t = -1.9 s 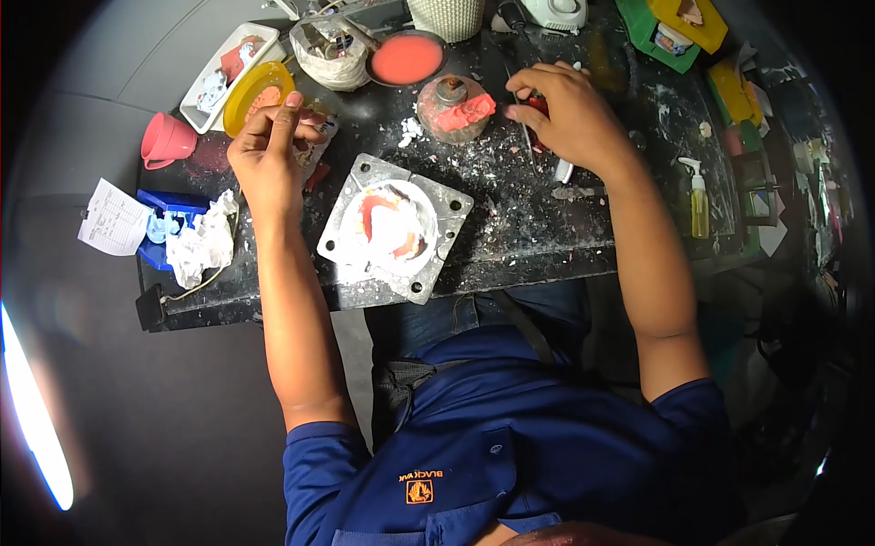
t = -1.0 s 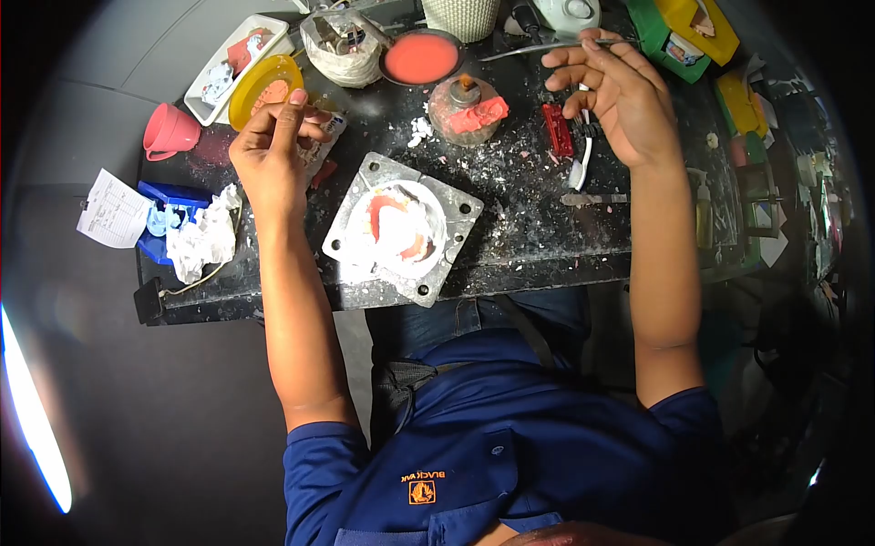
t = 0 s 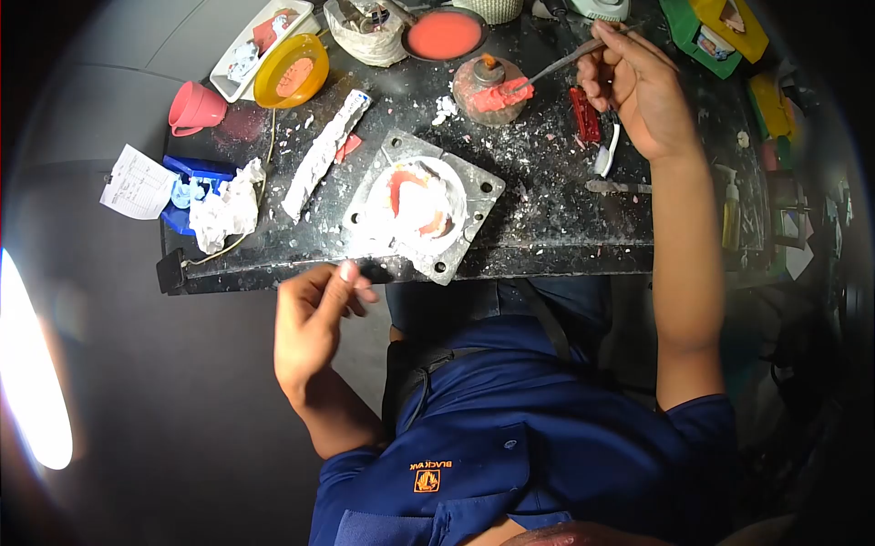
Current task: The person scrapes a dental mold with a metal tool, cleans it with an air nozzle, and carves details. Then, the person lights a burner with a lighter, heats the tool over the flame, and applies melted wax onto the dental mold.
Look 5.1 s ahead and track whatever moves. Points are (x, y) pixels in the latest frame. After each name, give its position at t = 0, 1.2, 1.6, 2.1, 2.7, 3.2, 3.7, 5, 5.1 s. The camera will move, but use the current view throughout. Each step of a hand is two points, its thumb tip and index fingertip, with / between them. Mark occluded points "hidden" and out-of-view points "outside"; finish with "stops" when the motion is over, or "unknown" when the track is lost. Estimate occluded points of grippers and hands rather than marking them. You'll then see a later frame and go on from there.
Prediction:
square metal flask with plaster dental mold: (422, 206) (378, 192) (404, 265) (324, 112) (360, 120) (365, 119) (368, 118) hidden hidden
thin metal wax carving tool: (571, 56) (570, 41) (568, 43) (568, 40) (561, 43) (558, 41) (555, 41) (548, 69) (547, 69)
left hand: (351, 264)/(365, 284) (310, 239)/(322, 257) (306, 263)/(395, 202) (221, 145)/(287, 80) (256, 137)/(321, 84) (264, 134)/(339, 90) (256, 132)/(344, 82) unknown
right hand: (608, 28)/(587, 38) (587, 34)/(575, 33) (589, 35)/(573, 35) (582, 34)/(564, 32) (586, 43)/(568, 33) (593, 40)/(569, 30) (597, 38)/(569, 28) (562, 49)/(552, 55) (561, 49)/(551, 55)

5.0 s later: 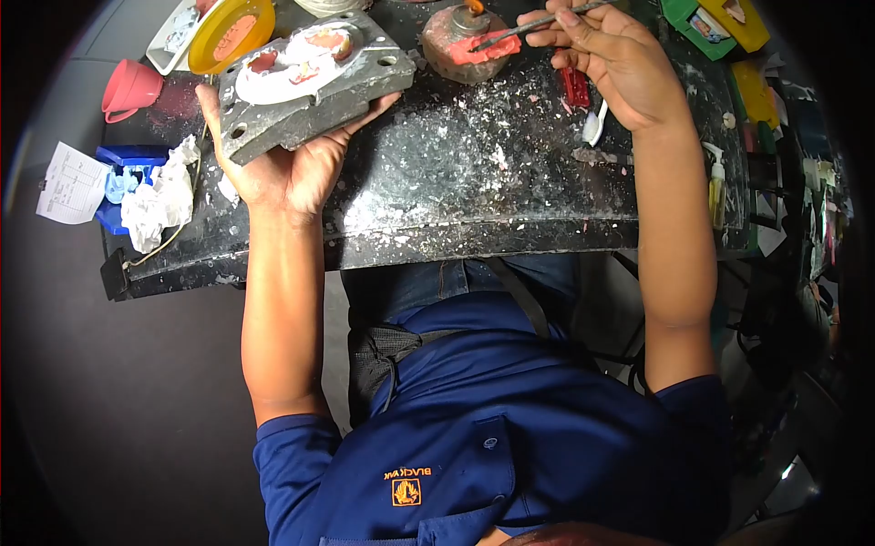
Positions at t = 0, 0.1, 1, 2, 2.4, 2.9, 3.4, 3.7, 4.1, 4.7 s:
thin metal wax carving tool: (541, 23) (539, 23) (540, 23) (540, 24) (539, 24) (544, 18) (550, 10) (554, 5) (468, 45) (472, 49)
right hand: (560, 3)/(547, 9) (558, 4)/(545, 9) (557, 9)/(546, 15) (556, 12)/(546, 17) (559, 14)/(543, 18) outside outside (580, 8)/outside (509, 32)/(482, 19) (492, 42)/(471, 31)

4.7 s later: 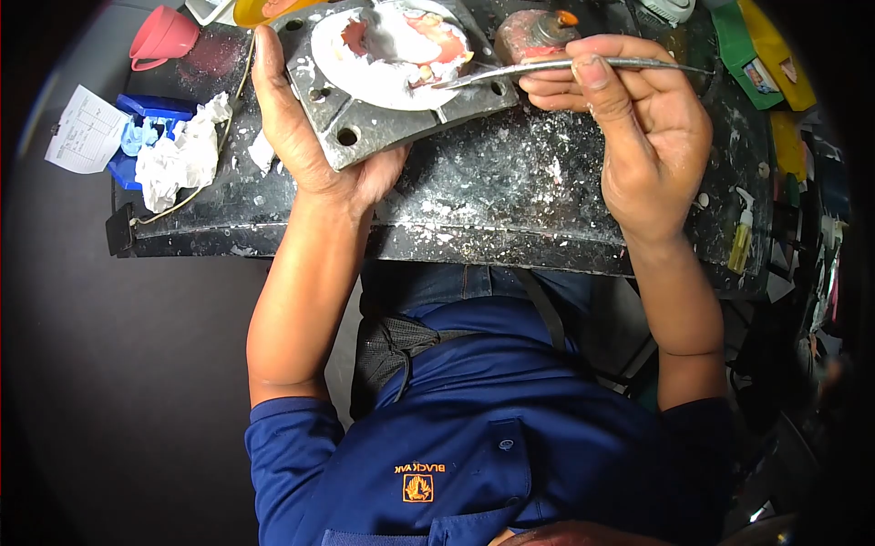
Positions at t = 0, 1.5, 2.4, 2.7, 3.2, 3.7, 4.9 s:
thin metal wax carving tool: (571, 63) (576, 73) (618, 49) (616, 49) (615, 47) (636, 43) (616, 51)
right hand: (595, 62)/(573, 44) (593, 70)/(572, 54) (645, 43)/(629, 39) (638, 45)/(624, 40) (641, 47)/(622, 39) (664, 42)/(644, 34) (635, 47)/(620, 41)

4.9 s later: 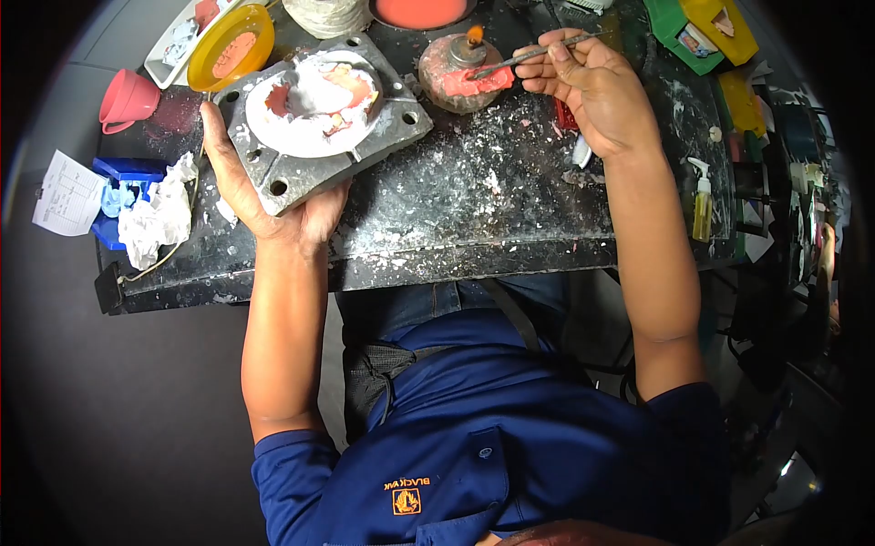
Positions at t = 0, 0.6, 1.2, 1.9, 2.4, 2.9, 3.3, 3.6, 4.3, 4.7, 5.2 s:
thin metal wax carving tool: (536, 53) (558, 27) (520, 54) (477, 93) (476, 90) (554, 24) (554, 26) (556, 24) (538, 51) stops
right hand: (553, 45)/(539, 42) (588, 27)/(566, 20) (554, 46)/(529, 36) (479, 95)/(465, 76) (481, 92)/(466, 74) (599, 27)/(574, 17) (589, 19)/(575, 17) (589, 16)/(574, 14) (558, 38)/(540, 40) stops

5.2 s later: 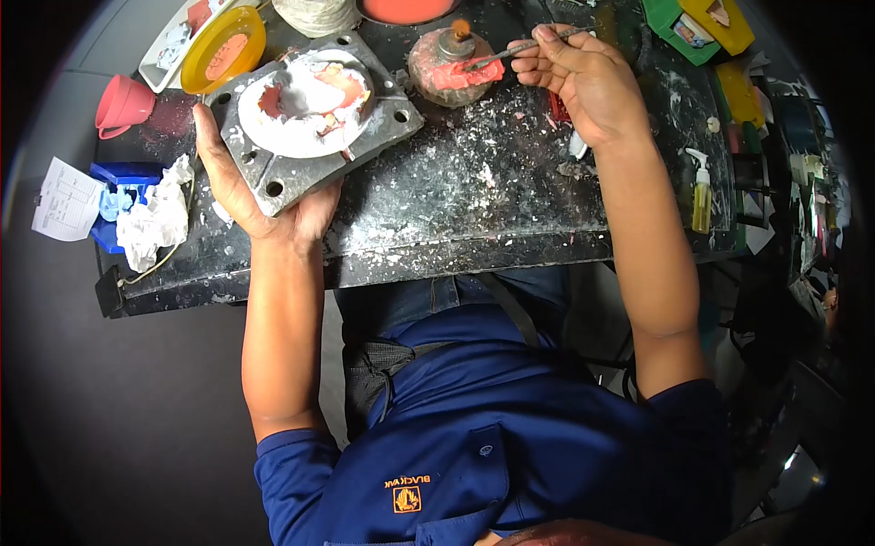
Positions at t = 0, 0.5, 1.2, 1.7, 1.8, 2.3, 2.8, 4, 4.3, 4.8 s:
thin metal wax carving tool: (529, 46) (524, 46) (532, 39) (529, 43) (527, 46) (537, 28) (544, 20) (542, 22) (535, 28) (466, 88)
right hand: (545, 31)/(531, 38) (542, 30)/(527, 38) (540, 24)/(527, 28) (538, 29)/(527, 37) (538, 31)/(526, 39) (559, 23)/(535, 26) (569, 7)/(553, 14) (565, 8)/(548, 15) (564, 20)/(540, 18) (476, 73)/(455, 72)

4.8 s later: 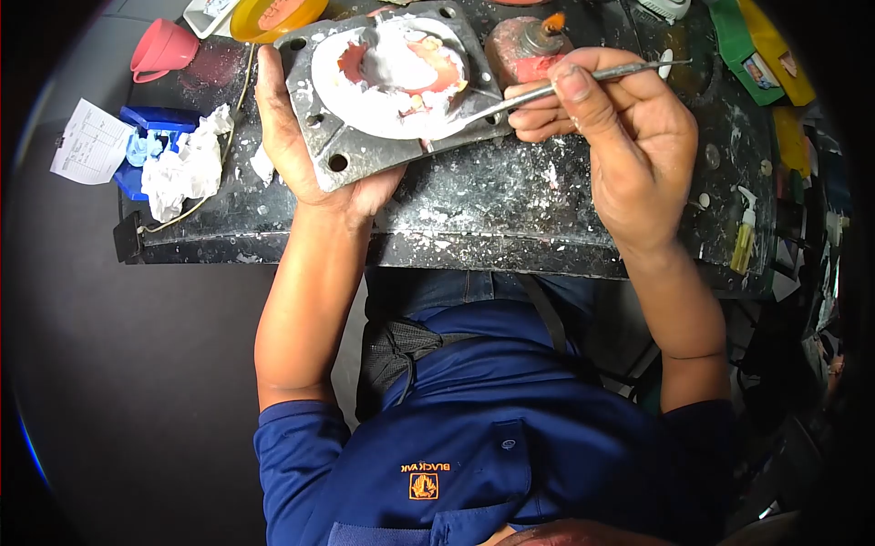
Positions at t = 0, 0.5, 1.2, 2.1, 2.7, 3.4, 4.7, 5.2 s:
thin metal wax carving tool: (563, 86) (558, 90) (569, 92) (595, 66) (613, 53) stops
right hand: (578, 74)/(552, 66) (561, 80)/(545, 69) (566, 85)/(554, 68) (643, 55)/(610, 41) (641, 44)/(623, 40) (627, 44)/(608, 47) stops

